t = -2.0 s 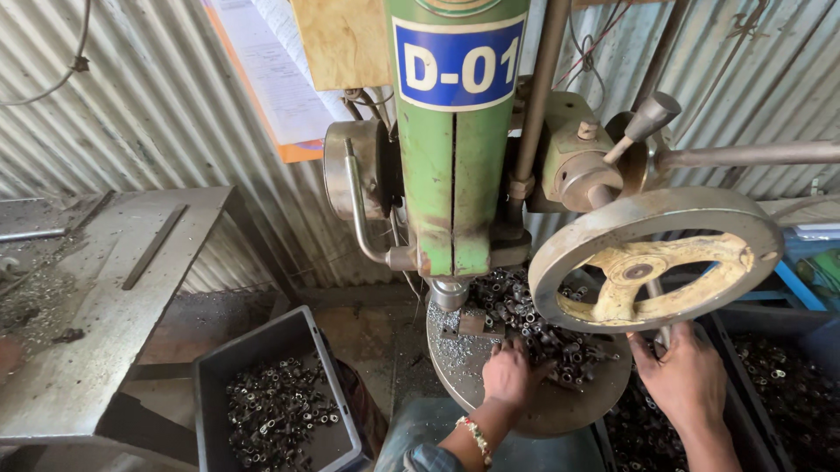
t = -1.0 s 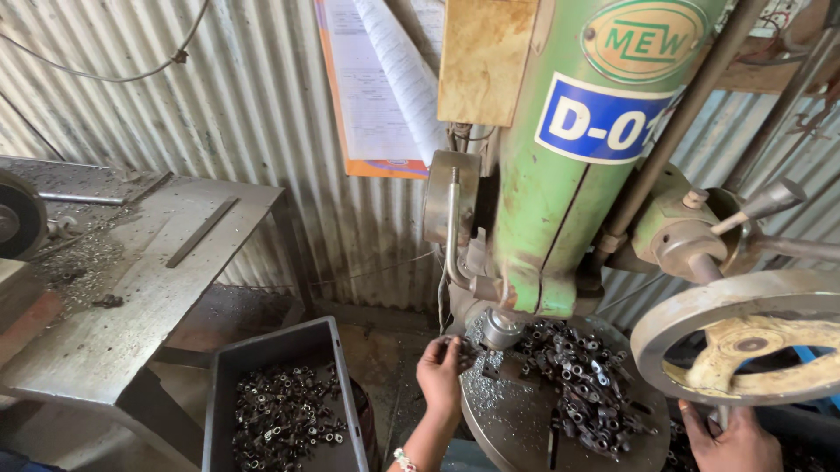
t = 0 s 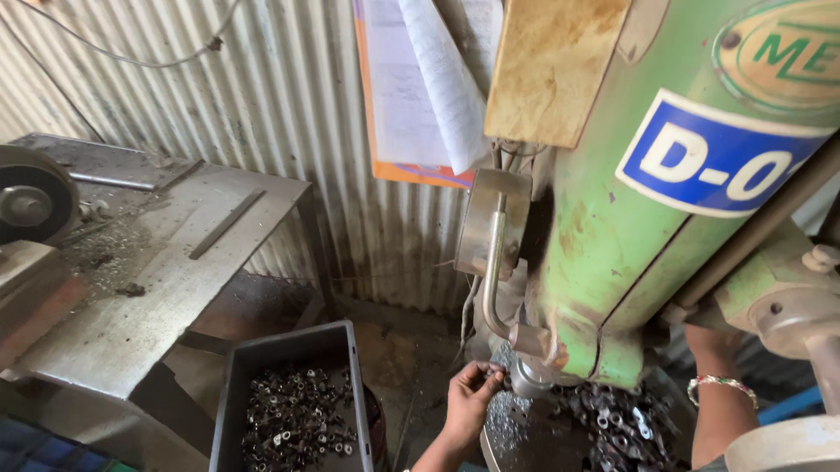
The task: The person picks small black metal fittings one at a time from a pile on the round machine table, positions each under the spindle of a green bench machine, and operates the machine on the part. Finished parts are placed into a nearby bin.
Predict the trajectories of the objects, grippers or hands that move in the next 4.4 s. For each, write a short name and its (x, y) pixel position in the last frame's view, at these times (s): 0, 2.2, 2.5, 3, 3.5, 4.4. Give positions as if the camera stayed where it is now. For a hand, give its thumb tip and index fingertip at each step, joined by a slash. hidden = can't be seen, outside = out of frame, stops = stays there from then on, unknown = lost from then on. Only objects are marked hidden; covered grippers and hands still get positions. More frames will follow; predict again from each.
metal feed lever: hidden hidden (765, 426) (759, 418) (770, 365) (750, 397)
small black metal fitting: hidden hidden hidden (547, 467) (491, 399) (496, 393)
left hand: (503, 368)/(504, 365) (376, 388)/(379, 386) outside/(550, 463) (539, 447)/(534, 437) (495, 389)/(488, 374) (501, 368)/(502, 378)
right hand: (690, 279)/(700, 268) (732, 452)/(751, 441) (727, 450)/(757, 421) (716, 452)/(745, 421) (714, 443)/(759, 419) (706, 386)/(724, 367)

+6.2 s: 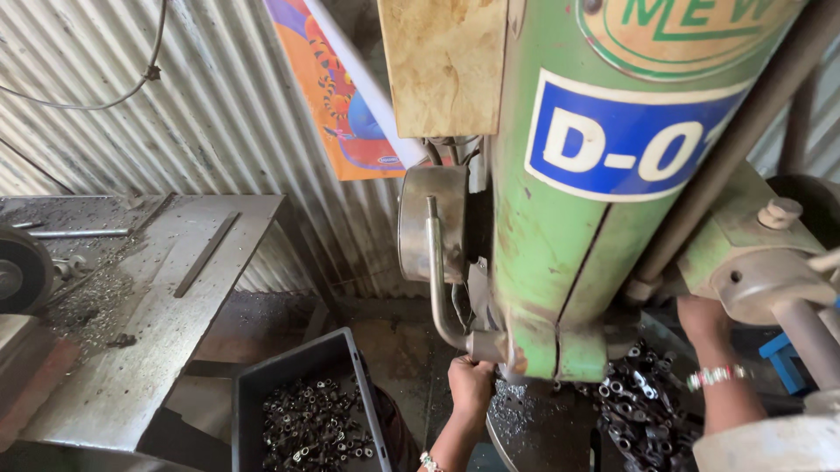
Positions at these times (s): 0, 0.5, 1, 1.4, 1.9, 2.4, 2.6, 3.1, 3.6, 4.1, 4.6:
metal feed lever: hidden hidden hidden hidden (754, 350) (756, 361) (756, 333) (747, 331) hidden hidden hidden
small black metal fitting: hidden hidden hidden hidden hidden (482, 376) (492, 368) stops
left hand: (495, 348)/(498, 361) (417, 337)/(437, 346) (512, 408)/(513, 407) (616, 470)/(631, 444) outside/(621, 468) (483, 369)/(476, 356) (488, 368)/(484, 355) (489, 364)/(493, 357) (493, 361)/(496, 356) (477, 346)/(479, 359) (489, 346)/(490, 359)
right hand: (673, 252)/(686, 236) (692, 352)/(710, 323) (716, 396)/(737, 371) (719, 400)/(738, 379) (717, 392)/(738, 382) (711, 379)/(739, 366) (715, 382)/(751, 342) (701, 349)/(738, 320) (668, 231)/(685, 204) (732, 398)/(745, 385) (715, 374)/(732, 352)

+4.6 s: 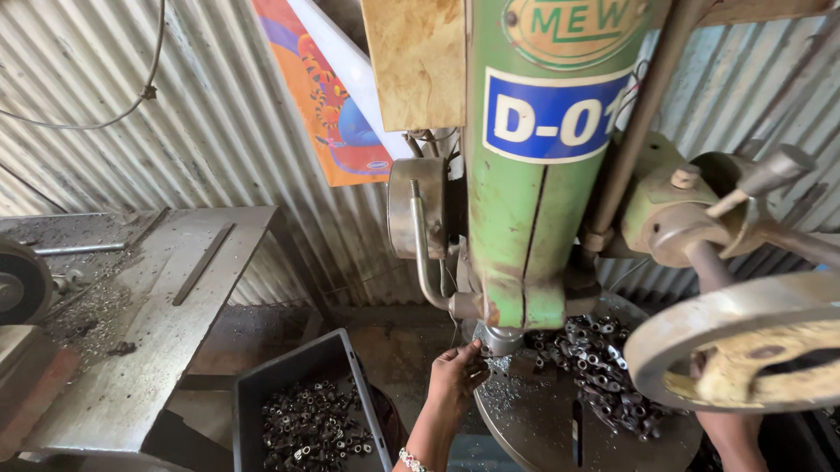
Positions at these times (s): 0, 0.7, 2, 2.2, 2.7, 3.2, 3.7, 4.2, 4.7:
metal feed lever: hidden (670, 274) (724, 357) (722, 354) (716, 333) (724, 296) (714, 295) (704, 294) (698, 348)
small black metal fitting: hidden hidden hidden (581, 410) (471, 363) (483, 356) (476, 352) (456, 348) (478, 350)
left hand: (478, 335)/(479, 348) (479, 332)/(480, 342) (612, 412)/(585, 388) (592, 417)/(578, 402) (472, 361)/(470, 351) (483, 353)/(488, 344) (484, 352)/(483, 346) (461, 345)/(464, 344) (467, 337)/(469, 348)
right hand: (683, 347)/(697, 326) (639, 260)/(651, 233) (671, 360)/(705, 325) (673, 357)/(699, 326) (676, 345)/(701, 330) (679, 361)/(707, 333) (645, 241)/(645, 241) (679, 332)/(698, 306) (692, 358)/(697, 340)

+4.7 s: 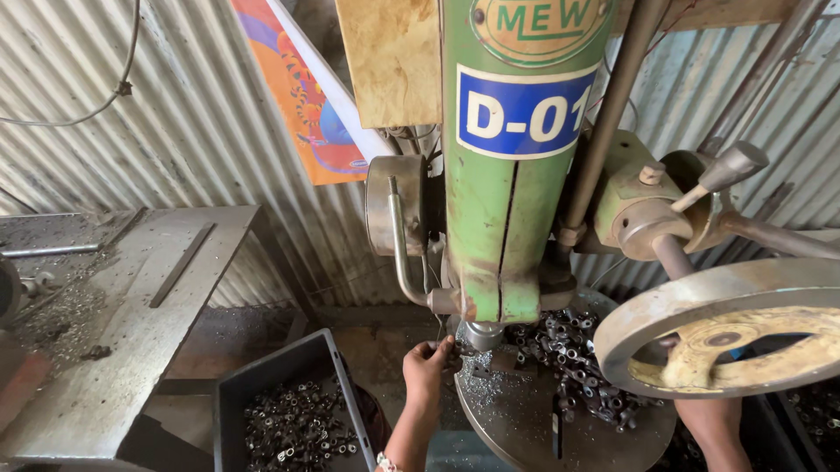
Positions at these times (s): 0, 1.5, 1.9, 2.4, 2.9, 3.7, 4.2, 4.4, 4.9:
metal feed lever: (672, 341) hidden (691, 311) (691, 312) (692, 270) (704, 293) (699, 318) (681, 297) (657, 282)
small black metal fitting: hidden hidden hidden (521, 411) (459, 354) (467, 353) (473, 355) (464, 353) (464, 351)
left hand: (450, 334)/(452, 345) (401, 390)/(408, 389) (579, 410)/(559, 394) (516, 391)/(515, 387) (459, 358)/(454, 339) (463, 350)/(466, 343) (466, 350)/(472, 347) (470, 350)/(471, 353) (464, 338)/(466, 338)

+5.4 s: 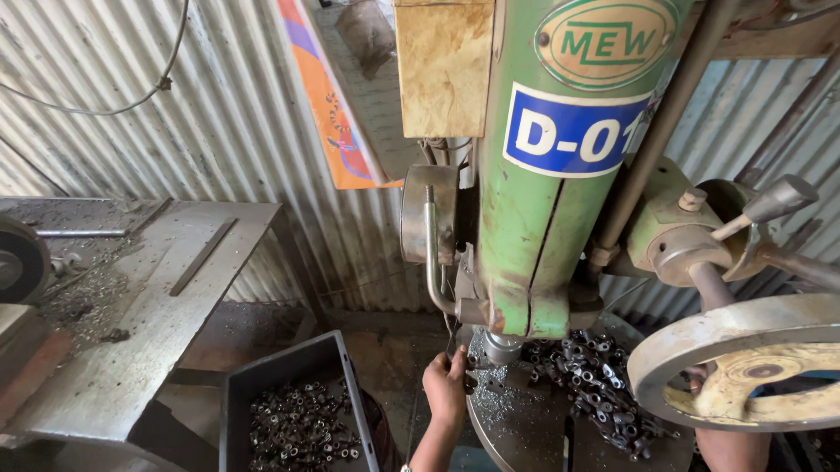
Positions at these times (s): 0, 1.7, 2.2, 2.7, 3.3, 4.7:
metal feed lever: (697, 380) hidden hidden (735, 428) stops
left hand: (463, 344)/(467, 366) (396, 359)/(412, 366) (496, 419)/(481, 377) (470, 371)/(453, 355) (517, 401)/(511, 371) (505, 388)/(494, 369)

